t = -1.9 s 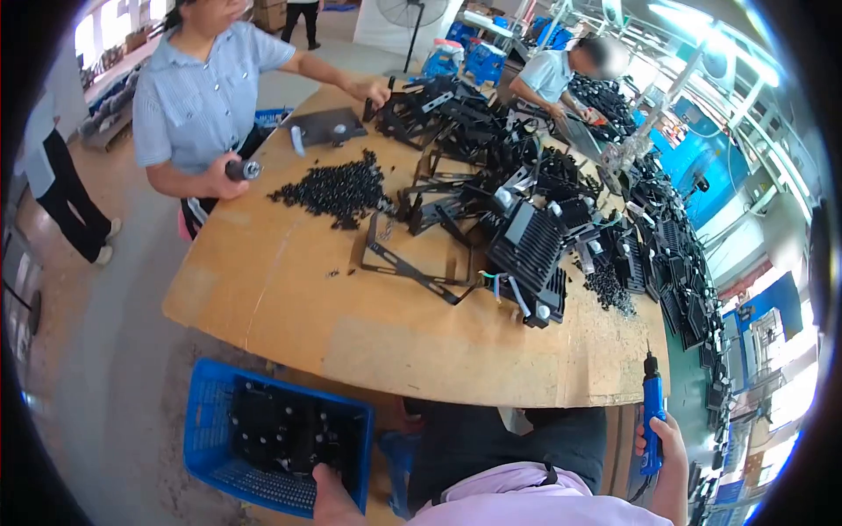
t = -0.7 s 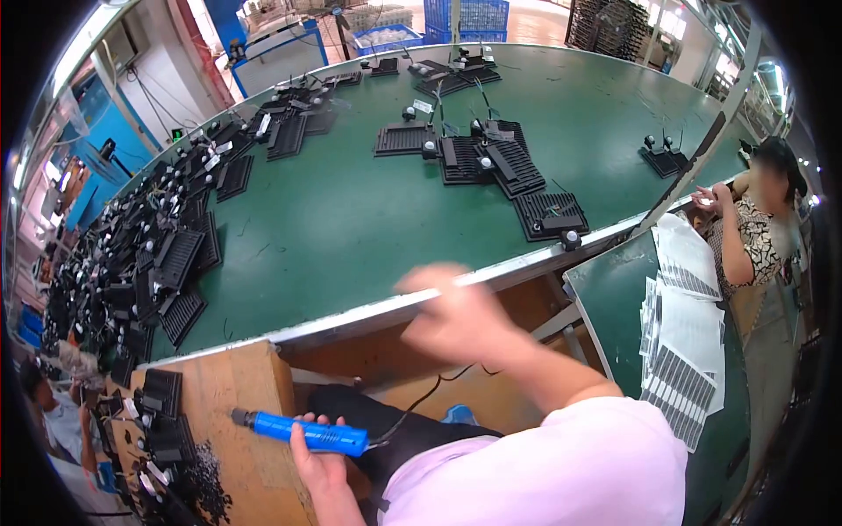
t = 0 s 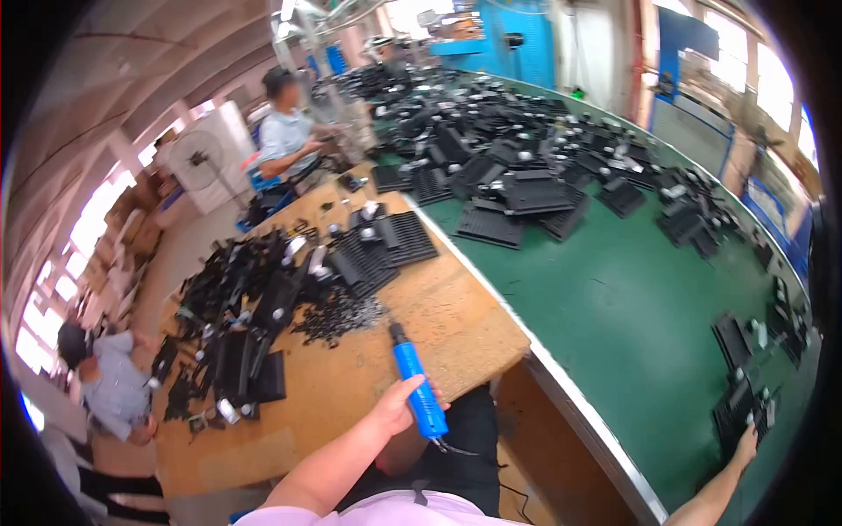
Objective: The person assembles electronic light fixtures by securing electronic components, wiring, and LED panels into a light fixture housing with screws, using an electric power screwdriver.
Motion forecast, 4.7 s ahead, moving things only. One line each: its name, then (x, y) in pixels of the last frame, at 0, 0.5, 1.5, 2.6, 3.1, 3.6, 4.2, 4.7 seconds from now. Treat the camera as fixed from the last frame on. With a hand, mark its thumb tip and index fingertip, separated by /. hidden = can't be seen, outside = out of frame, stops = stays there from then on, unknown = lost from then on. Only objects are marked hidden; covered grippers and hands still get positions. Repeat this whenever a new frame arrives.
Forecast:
blue electric screwdriver: (416, 383) (414, 384) (414, 381) (420, 383) (421, 385) (419, 386) (330, 428) (307, 433)
black floodlight with sensor: (732, 427) (732, 427) (732, 427) (732, 427) (732, 427) (681, 361) (451, 364) (402, 393)
black floodlight with sensor: (742, 398) (707, 369) (594, 292) stops
black floodlight with sensor: (761, 425) (761, 425) (761, 425) (723, 356) (661, 309) (636, 289) stops
left hand: (423, 377)/(431, 380) (416, 382)/(427, 385) (409, 372)/(422, 375) (425, 380)/(429, 379) (424, 381)/(429, 379) (425, 383)/(427, 383) (329, 426)/(342, 422) (309, 433)/(322, 428)
right hand: (750, 428)/(757, 434) (760, 406)/(767, 408) (740, 451)/(762, 450) (725, 394)/(724, 369) (663, 343)/(657, 320) (669, 343)/(662, 346) (450, 356)/(452, 363) (424, 386)/(415, 391)

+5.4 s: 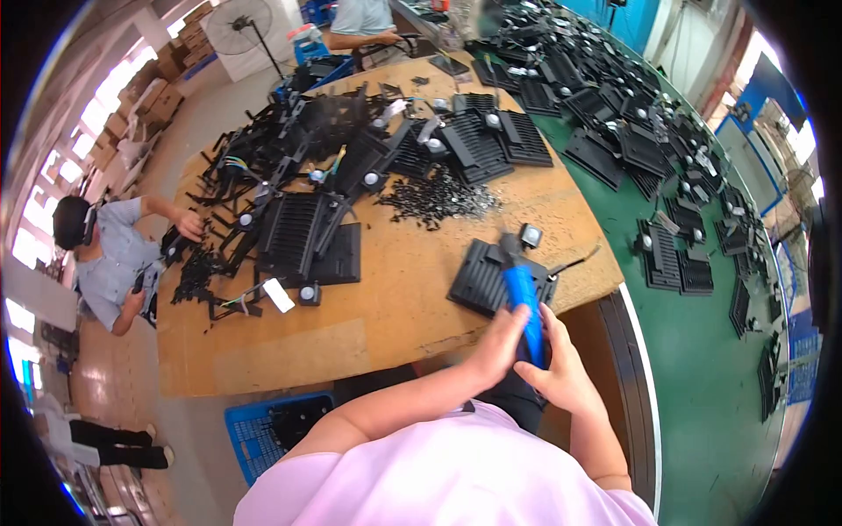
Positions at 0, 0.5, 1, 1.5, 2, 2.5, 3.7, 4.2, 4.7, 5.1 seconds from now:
blue electric screwdriver: (524, 300) (569, 342) (567, 343) (572, 343) (583, 352) (602, 358) (610, 357) (605, 356) (603, 356) (598, 356)
black U-shaped metal bracket: hidden hidden hidden (262, 133) (452, 304) (494, 324) (488, 318) stops
left hand: (521, 309)/(534, 311) (337, 146)/(342, 141) (277, 173)/(272, 177) (260, 153)/(251, 154) (476, 328)/(477, 318) (514, 341)/(514, 339) (522, 338)/(530, 330) (543, 336)/(546, 297) (536, 342)/(547, 309) (539, 349)/(550, 309)
right hand: (522, 362)/(550, 304) (557, 374)/(563, 351) (555, 371)/(557, 354) (558, 367)/(563, 351) (571, 378)/(573, 356) (591, 387)/(592, 360) (599, 378)/(599, 358) (594, 379)/(595, 359) (594, 376)/(594, 355) (590, 375)/(589, 354)

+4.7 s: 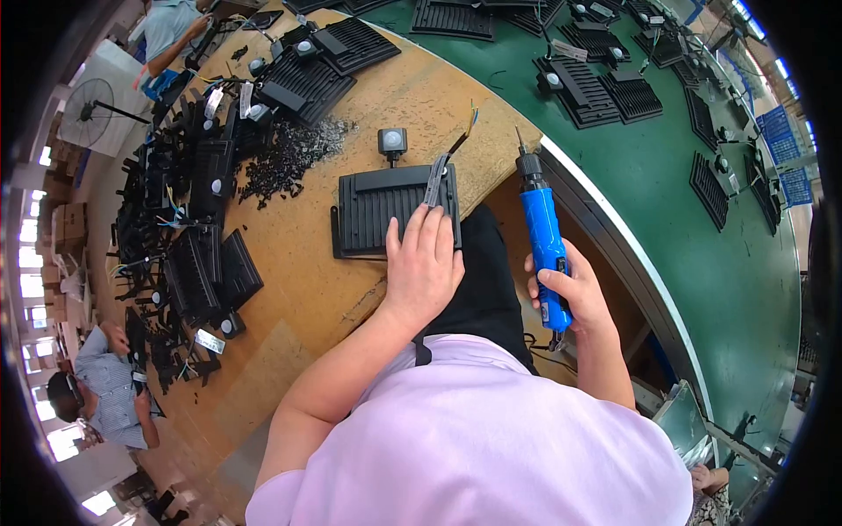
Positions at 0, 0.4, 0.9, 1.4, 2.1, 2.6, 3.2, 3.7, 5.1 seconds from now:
blue electric screwdriver: (545, 243) (538, 244) (518, 234) (497, 227) (502, 245) (495, 250) (527, 252) (510, 300) (495, 332)
black floodlight with sensor: (397, 210) (399, 207) (401, 208) (393, 209) (362, 215) (354, 215) (351, 218) (351, 218) (364, 210)
black U-shaped metal bracket: (391, 256) (394, 255) (396, 254) (381, 254) (342, 248) (324, 236) (320, 243) (320, 243) (336, 237)
small black screw: hidden hidden hidden hidden hidden hidden hidden (283, 245) (415, 258)
left hand: (456, 257)/(446, 217) (465, 261)/(453, 214) (421, 255)/(418, 249) (412, 254)/(420, 227) (401, 271)/(381, 231) (381, 277)/(369, 232) (244, 236)/(244, 235) (282, 251)/(281, 242) (385, 275)/(371, 232)
right hand: (540, 276)/(534, 243) (535, 276)/(529, 243) (512, 263)/(509, 233) (492, 256)/(491, 232) (498, 275)/(499, 250) (491, 280)/(493, 253) (522, 286)/(526, 261) (513, 361)/(503, 292) (504, 378)/(494, 324)

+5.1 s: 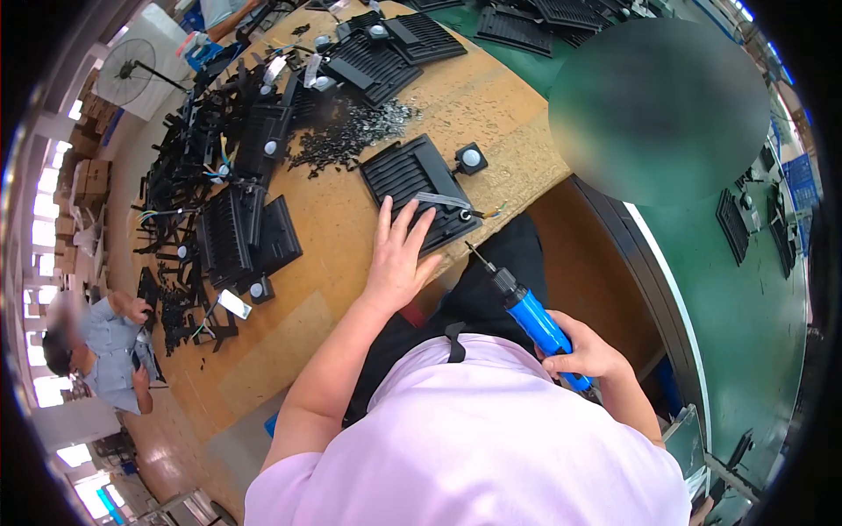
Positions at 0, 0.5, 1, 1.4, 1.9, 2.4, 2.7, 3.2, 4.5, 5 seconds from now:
blue electric screwdriver: (537, 326) (524, 321) (518, 316) (514, 316) (514, 311) (514, 313) (513, 313) (513, 315) stops
small black screw: (468, 245) (457, 236) (453, 232) hidden hidden hidden hidden hidden (439, 231) (440, 234)
left hand: (435, 259)/(430, 213) (448, 243)/(442, 237) (445, 244)/(439, 235) (340, 180)/(332, 166) (355, 159)/(352, 162) (368, 149)/(369, 143) (371, 147)/(368, 147) (370, 150)/(368, 147) (432, 232)/(431, 226) (435, 241)/(436, 231)
right hand: (542, 370)/(534, 320) (526, 358)/(520, 311) (516, 354)/(512, 315) (515, 354)/(513, 316) (515, 354)/(512, 310) (514, 352)/(512, 310) (514, 352)/(510, 309) (512, 351)/(508, 310) stops

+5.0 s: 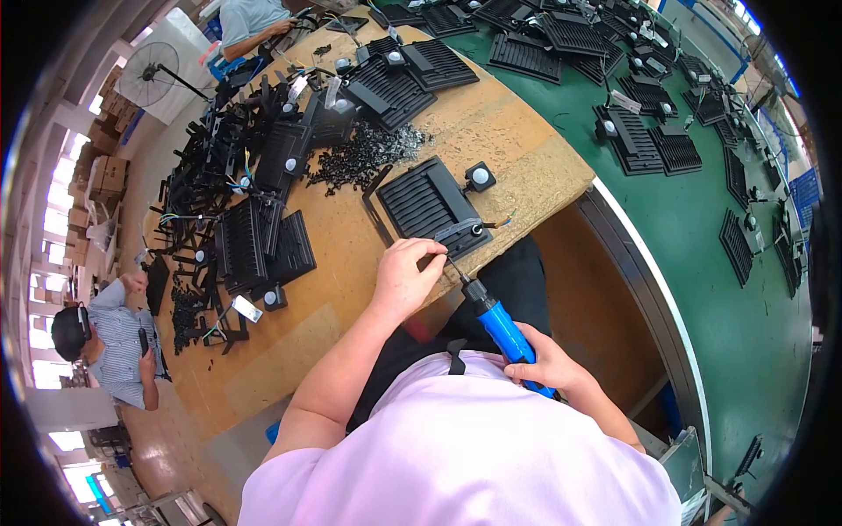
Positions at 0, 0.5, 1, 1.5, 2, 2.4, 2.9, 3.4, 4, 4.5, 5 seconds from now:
blue electric screwdriver: (507, 335) (510, 337) (512, 336) (513, 336) (512, 331) (512, 330) (509, 326) (513, 329) (574, 326) (554, 307) (548, 309)
black floodlight with sensor: (433, 212) (433, 212) (433, 212) (433, 212) (431, 213) (430, 213) (431, 212) (429, 213) (423, 240) (385, 243) (420, 232)
black U-shaped metal bracket: (387, 238) (391, 238) (397, 231) (397, 232) (395, 231) (395, 231) (395, 231) (392, 232) (381, 240) (377, 204) (444, 198)
left hand: (441, 261)/(442, 252) (448, 264)/(449, 256) (454, 261)/(456, 252) (450, 263)/(450, 256) (454, 200)/(458, 180) (457, 203)/(460, 183) (458, 203)/(461, 183) (458, 203)/(460, 182) (446, 290)/(452, 274) (334, 271)/(332, 244) (340, 208)/(349, 176)
right hand: (506, 372)/(503, 328) (508, 373)/(504, 333) (510, 369)/(506, 331) (513, 367)/(504, 333) (511, 362)/(504, 331) (510, 363)/(506, 331) (510, 358)/(502, 334) (528, 357)/(504, 338) (563, 358)/(567, 323) (543, 337)/(548, 306) (538, 336)/(543, 307)

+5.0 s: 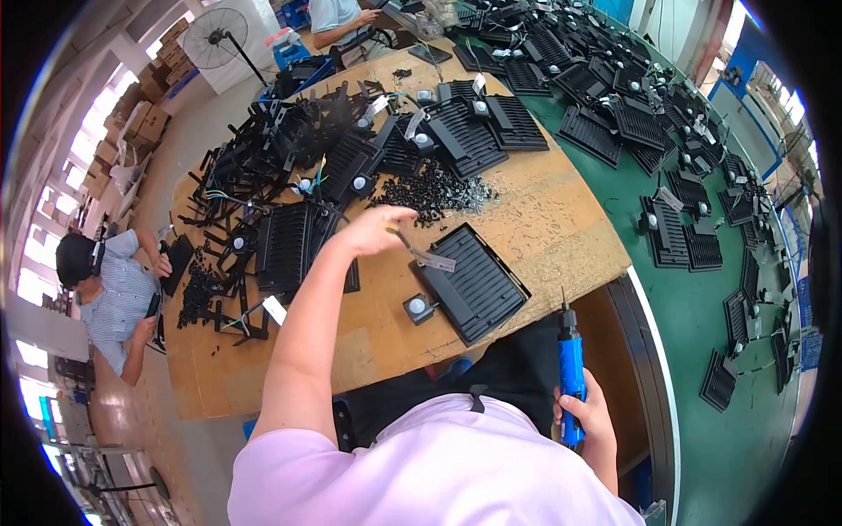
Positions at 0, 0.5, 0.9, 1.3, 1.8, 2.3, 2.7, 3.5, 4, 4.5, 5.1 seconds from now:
blue electric screwdriver: (572, 377) (572, 375) (573, 378) (530, 396) (531, 404) (536, 405) (550, 409) (548, 400) (545, 397) stops
black floodlight with sensor: (470, 283) (470, 283) (470, 283) (470, 283) (470, 283) (470, 283) (474, 286) (481, 285) (499, 289) stops
black U-shaped metal bracket: (500, 258) (500, 258) (500, 258) (500, 258) (500, 258) (500, 258) (503, 260) (505, 262) (520, 265) stops
small black screw: hidden hidden (389, 212) (445, 308) (478, 323) (487, 325) (502, 328) stops
left hand: (401, 241)/(415, 212) (406, 214)/(405, 209) (388, 215)/(385, 210) (441, 314)/(442, 304) (466, 324)/(471, 320) (481, 326)/(483, 322) (495, 326)/(505, 313) (496, 328)/(503, 320) (497, 236)/(503, 228) (490, 206)/(488, 203) (493, 313)/(494, 307)
right hand: (560, 400)/(566, 374) (561, 396)/(567, 372) (561, 403)/(567, 374) (529, 443)/(526, 388) (526, 450)/(525, 396) (531, 449)/(530, 397) (548, 449)/(540, 409) (545, 434)/(541, 393) stops

